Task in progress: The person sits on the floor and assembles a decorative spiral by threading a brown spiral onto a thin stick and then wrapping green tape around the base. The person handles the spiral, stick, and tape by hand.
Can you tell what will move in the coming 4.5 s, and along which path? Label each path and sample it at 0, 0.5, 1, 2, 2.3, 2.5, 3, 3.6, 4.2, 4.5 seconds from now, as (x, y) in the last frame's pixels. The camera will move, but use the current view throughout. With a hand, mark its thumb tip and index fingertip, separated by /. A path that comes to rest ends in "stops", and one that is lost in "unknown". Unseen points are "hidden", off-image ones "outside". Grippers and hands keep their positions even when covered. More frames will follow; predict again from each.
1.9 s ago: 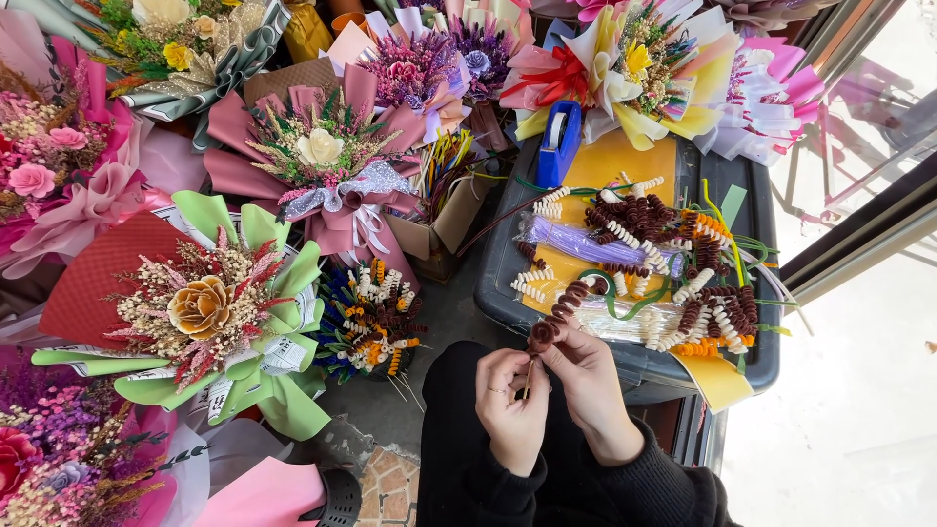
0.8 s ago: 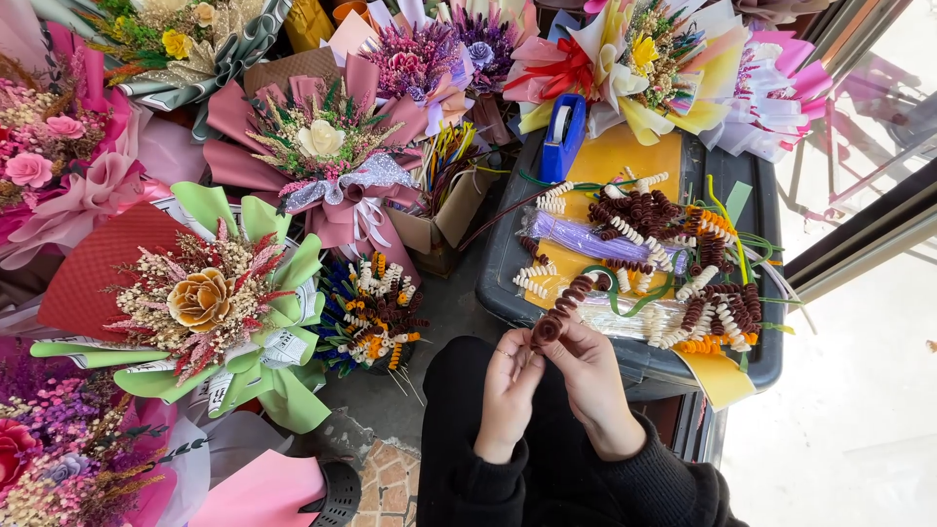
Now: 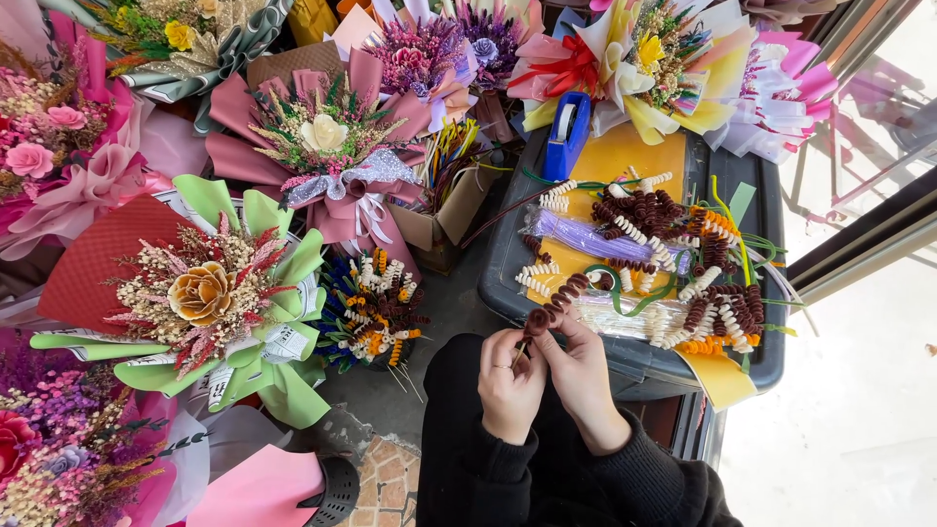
brown pipe-cleaner spiral on a thin stick: (546, 316) (545, 309) (543, 314) (487, 309) (486, 307) (479, 305) stops
green floral tape: (625, 303) (625, 303) (625, 303) (625, 303) (625, 303) (625, 303) (614, 289) (629, 279) (694, 258) (702, 253)
left hand: (531, 342)/(526, 335) (530, 339)/(528, 330) (534, 340)/(536, 342) (487, 329)/(491, 326) (488, 325)/(495, 325) (481, 320)/(489, 322) stops
right hand: (535, 326)/(531, 334) (534, 316)/(530, 327) (532, 321)/(530, 325) (569, 375)/(563, 373) (579, 390)/(574, 388) (581, 379)/(575, 380) (604, 289)/(618, 298) (640, 272)/(639, 268) (779, 223)/(777, 223) (755, 256)/(746, 240)

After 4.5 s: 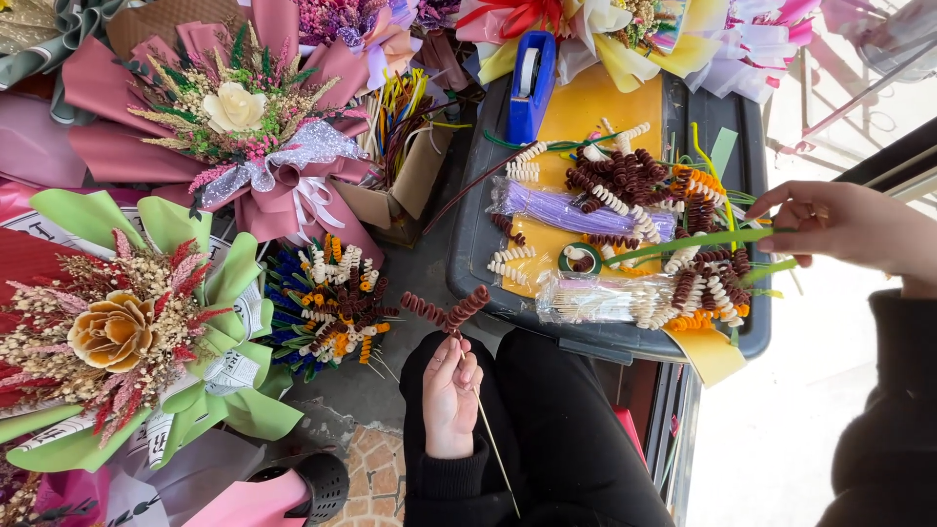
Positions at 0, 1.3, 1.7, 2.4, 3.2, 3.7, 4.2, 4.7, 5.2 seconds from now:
brown pipe-cleaner spiral on a thin stick: (449, 321) (461, 337) (498, 342) (505, 359) (495, 355) (519, 361) (528, 367) stops
green floral tape: (700, 242) (678, 297) (540, 377) (543, 376) (536, 398) (532, 385) (538, 384) stops
left hand: (454, 343)/(459, 342) (462, 359)/(467, 361) (495, 369)/(500, 365) (507, 385)/(510, 379) (498, 381)/(504, 376) (515, 384)/(516, 376) (526, 386)/(526, 380) stops
right hand: (764, 249)/(752, 227) (751, 272)/(729, 276) (527, 387)/(527, 405) (555, 373)/(548, 382) (545, 407)/(545, 404) (534, 398)/(533, 392) (536, 398)/(533, 394) (542, 388)/(538, 384) (541, 390)/(544, 393)

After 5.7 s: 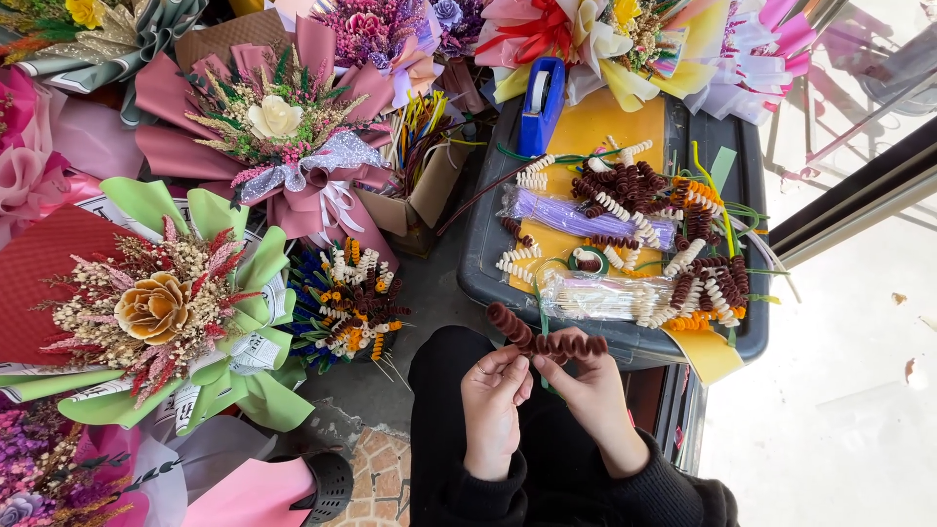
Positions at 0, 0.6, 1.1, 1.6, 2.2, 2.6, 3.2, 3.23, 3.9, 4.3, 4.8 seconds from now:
brown pipe-cleaner spiral on a thin stick: (539, 344) (538, 345) (536, 338) (530, 332) (537, 326) (543, 324) (549, 331) (549, 333) (554, 355) (535, 354) (541, 388)
green floral tape: (543, 372) (544, 380) (543, 375) (539, 377) (537, 388) (538, 389) (538, 393) (538, 393) (541, 396) (542, 375) (546, 338)
left hand: (523, 361)/(523, 350) (522, 361)/(525, 351) (521, 357)/(522, 347) (518, 353)/(519, 344) (518, 357)/(519, 348) (519, 357)/(521, 360) (522, 354)/(527, 358) (522, 355)/(522, 352) (537, 375)/(534, 367) (525, 367)/(529, 379) (547, 394)/(549, 409)
right hand: (537, 358)/(544, 360) (544, 352)/(530, 337) (563, 331)/(559, 334) (542, 348)/(540, 354) (528, 355)/(526, 353) (527, 353)/(531, 358) (533, 362)/(535, 352) (533, 363)/(536, 354) (534, 372)/(539, 368) (545, 382)/(546, 369) (549, 385)/(549, 388)

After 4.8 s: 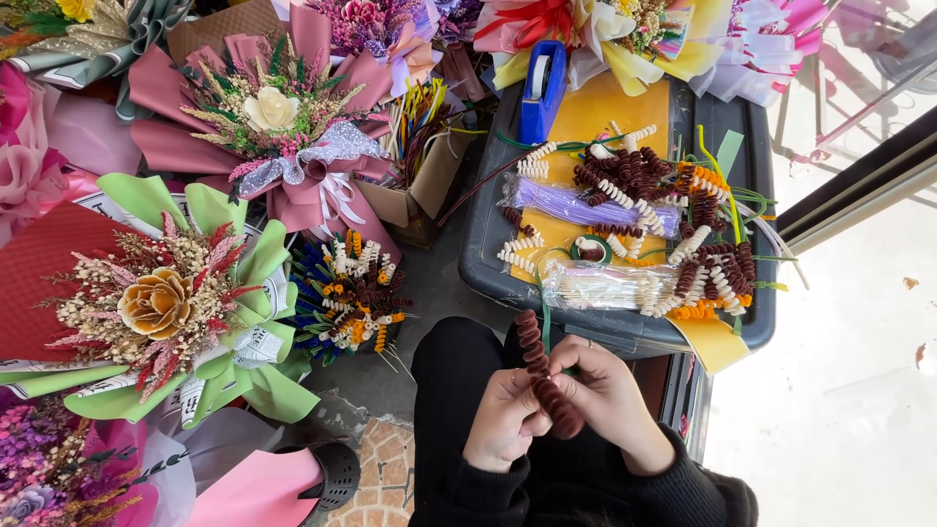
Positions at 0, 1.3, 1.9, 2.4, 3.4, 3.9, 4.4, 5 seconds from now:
brown pipe-cleaner spiral on a thin stick: (542, 379) (549, 361) (531, 360) (569, 376) (535, 365) (555, 370) (540, 373) (531, 379)
green floral tape: (546, 329) (548, 320) (547, 319) (558, 320) (569, 335) (562, 320) (566, 315) (568, 324)
left hand: (547, 385)/(550, 400) (540, 378)/(543, 379) (534, 367)/(528, 375) (567, 375)/(572, 362) (559, 379)/(562, 388) (559, 377)/(567, 372) (562, 380)/(552, 375) (557, 381)/(572, 391)
right hand: (549, 377)/(550, 380) (545, 383)/(541, 379) (535, 378)/(536, 387) (559, 388)/(555, 387) stops

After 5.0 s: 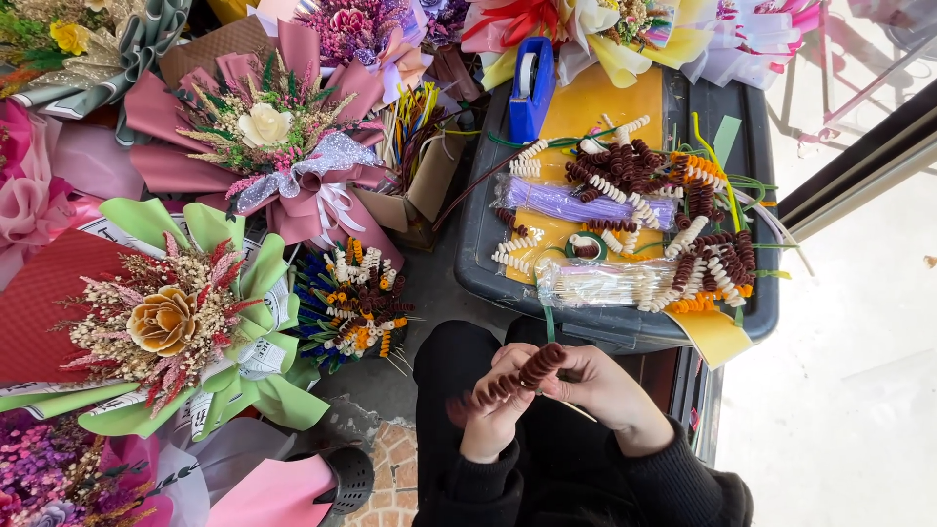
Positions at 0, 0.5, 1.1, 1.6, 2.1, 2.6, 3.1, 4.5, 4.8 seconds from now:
brown pipe-cleaner spiral on a thin stick: (512, 382) (483, 364) (484, 369) (492, 357) (499, 361) (490, 360) (498, 362) (523, 325) (520, 352)
green floral tape: (549, 325) (543, 340) (542, 343) (543, 341) (540, 335) (545, 340) (546, 339) (557, 368) (557, 368)
left hand: (535, 384)/(552, 393) (517, 371)/(522, 377) (500, 403)/(526, 354) (515, 373)/(516, 368) (532, 415)/(540, 355) (523, 378)/(531, 377) (539, 388)/(539, 390) (538, 377)/(545, 369) (527, 396)/(545, 403)
right hand: (543, 385)/(534, 389) (539, 386)/(541, 391) (533, 402)/(543, 411) (539, 392)/(541, 405) (546, 393)/(554, 409) (545, 399)/(538, 396) (535, 408)/(541, 410) (552, 410)/(540, 413) (548, 424)/(553, 425)

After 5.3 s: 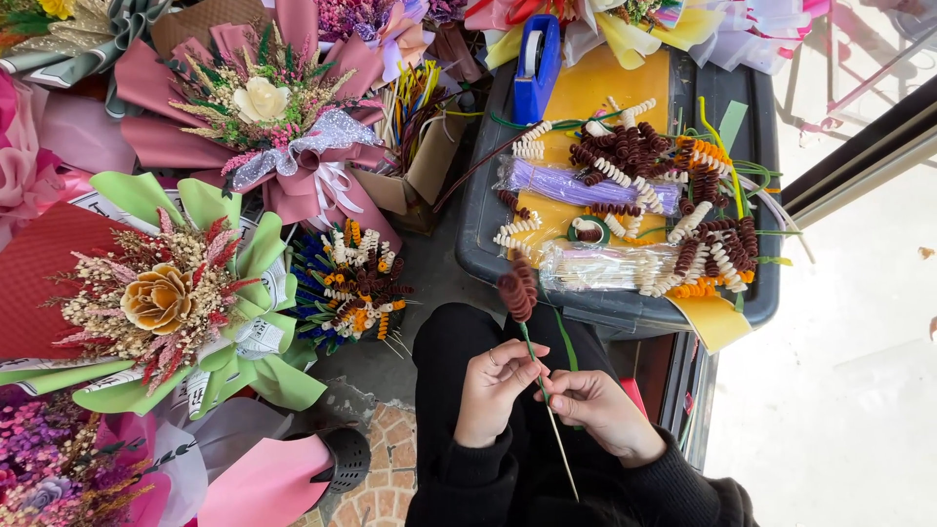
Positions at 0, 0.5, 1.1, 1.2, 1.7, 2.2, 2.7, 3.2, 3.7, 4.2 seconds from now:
brown pipe-cleaner spiral on a thin stick: (520, 293) (526, 291) (522, 285) (505, 302) (464, 295) (399, 296) (420, 338) (429, 398) (425, 356) (429, 343)
green floral tape: (568, 348) (565, 346) (557, 342) (560, 341) (553, 345) (554, 328) (544, 331) (543, 339) (546, 326) (537, 329)
left hand: (538, 363)/(541, 358) (550, 366)/(546, 353) (539, 371)/(551, 330) (533, 345)/(545, 352) (506, 346)/(516, 346) (456, 349)/(464, 354) (480, 365)/(490, 377) (496, 420)/(502, 431) (485, 372)/(504, 374) (490, 370)/(506, 373)
right hand: (548, 404)/(541, 398) (541, 395)/(554, 399) (542, 391)/(542, 395) (537, 387)/(541, 396) (537, 397)/(539, 403) (547, 372)/(547, 369) (514, 385)/(522, 394) (516, 422)/(509, 431) (542, 358)/(516, 357) (532, 387)/(529, 406)

